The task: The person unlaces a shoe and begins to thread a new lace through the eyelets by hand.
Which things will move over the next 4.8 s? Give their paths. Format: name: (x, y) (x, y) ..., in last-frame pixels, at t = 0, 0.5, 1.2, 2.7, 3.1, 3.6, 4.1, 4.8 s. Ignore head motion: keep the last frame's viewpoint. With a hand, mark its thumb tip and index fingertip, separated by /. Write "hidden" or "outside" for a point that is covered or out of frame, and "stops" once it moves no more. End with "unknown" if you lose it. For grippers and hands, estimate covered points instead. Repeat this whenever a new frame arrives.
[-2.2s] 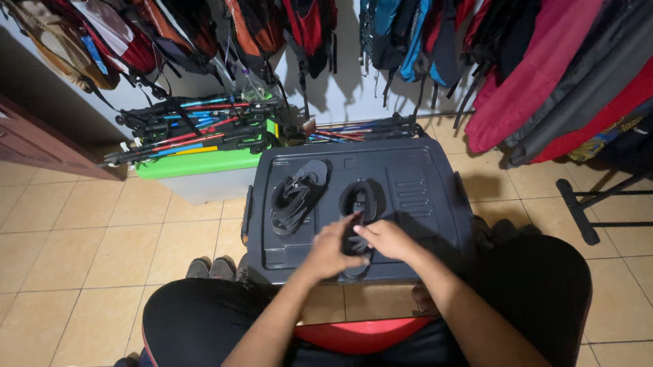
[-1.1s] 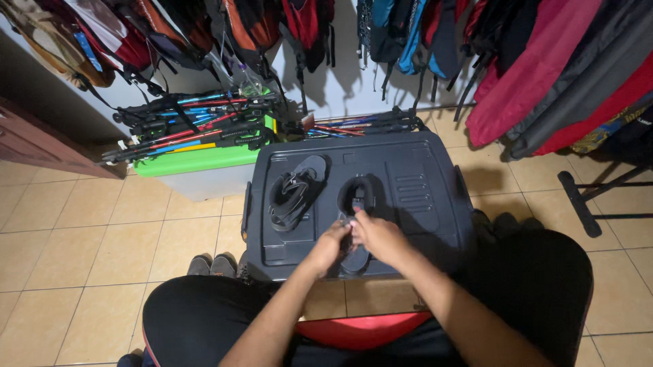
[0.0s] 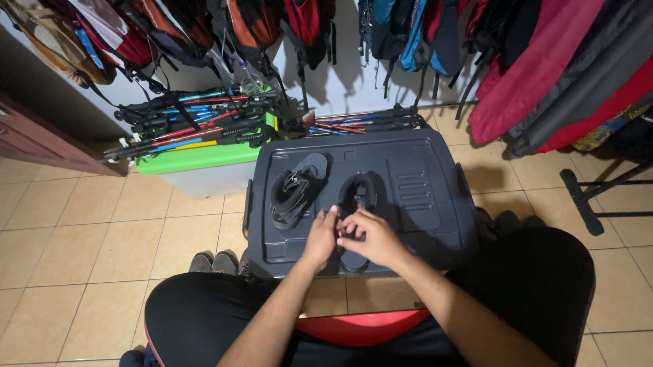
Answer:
black lace strap: (340, 226) (340, 225) (353, 214) (370, 216) (383, 207) (347, 240) (352, 234) (357, 237)
left hand: (332, 207)/(338, 217) (327, 205)/(333, 211) (349, 212)/(347, 218) (363, 240)/(356, 244) (359, 241)/(354, 241) (358, 261)/(360, 244) (354, 233)/(359, 230) (362, 234)/(367, 234)
right hand: (341, 242)/(343, 226) (348, 232)/(348, 229) (363, 215)/(358, 213) (400, 182)/(396, 181) (408, 192)/(418, 174) (349, 245)/(342, 237) (354, 239)/(351, 233) (359, 243)/(357, 239)

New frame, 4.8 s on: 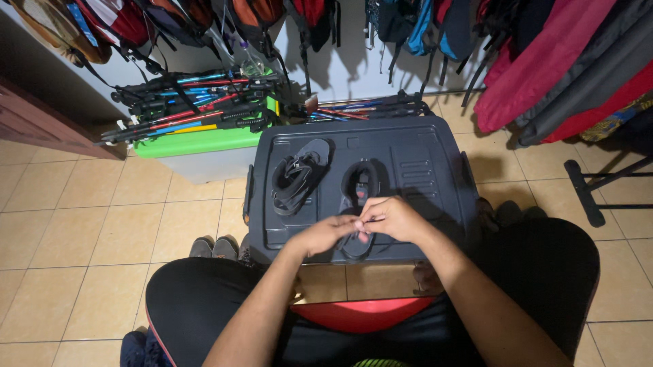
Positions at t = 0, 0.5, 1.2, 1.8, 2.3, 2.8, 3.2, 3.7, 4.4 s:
black lace strap: (359, 225) (357, 222) (359, 232) (360, 232) (363, 230) (350, 198) (358, 202) (354, 215) (353, 209)
left hand: (365, 223)/(370, 222) (360, 220)/(364, 227) (358, 231)/(358, 234) (362, 235)/(361, 245) (364, 230)/(359, 241) (344, 199)/(347, 210) (353, 213)/(347, 205) (353, 218)/(354, 219) (360, 207)/(357, 211)
right hand: (362, 231)/(359, 228) (361, 224)/(356, 220) (362, 240)/(358, 230) (368, 242)/(368, 234) (371, 237)/(369, 231) (365, 201)/(358, 199) (370, 192)/(363, 192) (358, 215)/(355, 221) (357, 218)/(358, 218)

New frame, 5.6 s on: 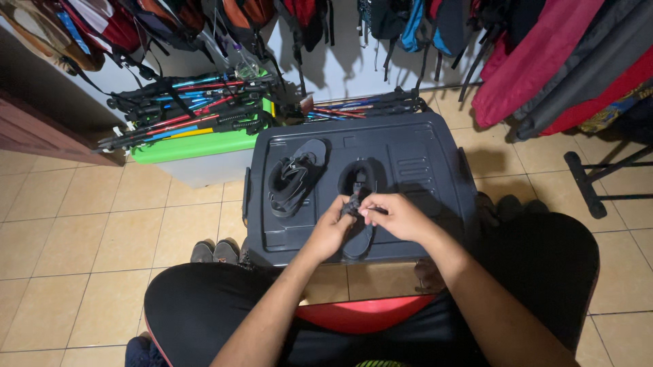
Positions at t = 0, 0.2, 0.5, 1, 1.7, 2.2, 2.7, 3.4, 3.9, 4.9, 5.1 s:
black lace strap: (358, 209) (356, 207) (354, 204) (372, 217) (352, 219) (348, 212) (350, 200) (360, 227) (354, 211) (367, 214) (362, 219)
left hand: (354, 216)/(356, 209) (353, 206)/(355, 207) (349, 202)/(358, 200) (369, 218)/(380, 213) (360, 229)/(360, 226) (348, 205)/(357, 222) (345, 198)/(355, 190) (371, 236)/(371, 240) (353, 212)/(358, 222) (358, 213)/(368, 207) (367, 226)/(363, 222)
right hand: (366, 214)/(359, 212) (362, 217)/(355, 216) (362, 215)/(357, 217) (373, 222)/(362, 214) (357, 213)/(353, 212) (355, 215)/(355, 214) (355, 207)/(352, 203) (364, 230)/(360, 225) (353, 210)/(349, 203) (368, 208)/(365, 201) (365, 213)/(363, 205)

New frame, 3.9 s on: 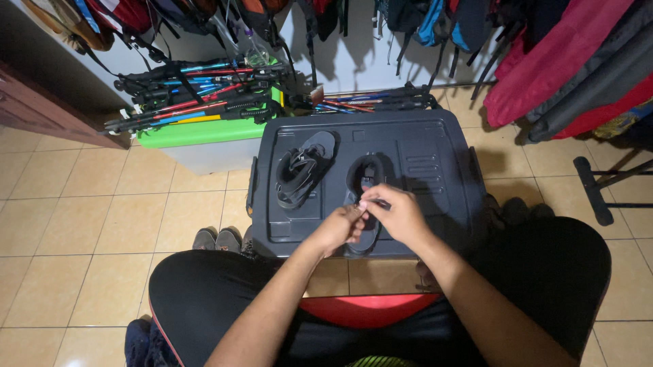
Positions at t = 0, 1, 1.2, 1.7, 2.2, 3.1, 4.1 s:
left hand: (362, 207)/(367, 218) (369, 209)/(378, 203) (377, 222)/(372, 218) (358, 204)/(368, 204) (355, 194)/(363, 196) (360, 204)/(353, 198) (367, 213)/(366, 198)
right hand: (363, 205)/(360, 198) (378, 204)/(375, 196) (375, 209)/(373, 201) (370, 208)/(364, 203) (368, 211)/(364, 207) (361, 211)/(362, 204) (365, 208)/(363, 204)

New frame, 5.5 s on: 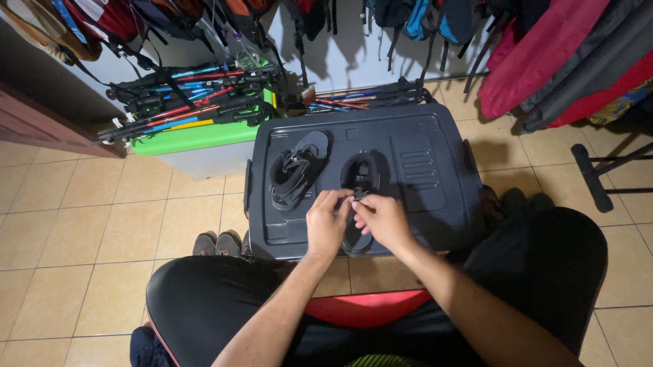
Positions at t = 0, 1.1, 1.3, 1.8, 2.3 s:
left hand: (351, 199)/(351, 197) (355, 219)/(354, 204) (357, 221)/(356, 204) (358, 209)/(354, 193) (356, 208)/(352, 191)
right hand: (354, 205)/(353, 212) (363, 205)/(359, 201) (367, 208)/(362, 206) (360, 197)/(359, 189) (355, 199)/(352, 196)

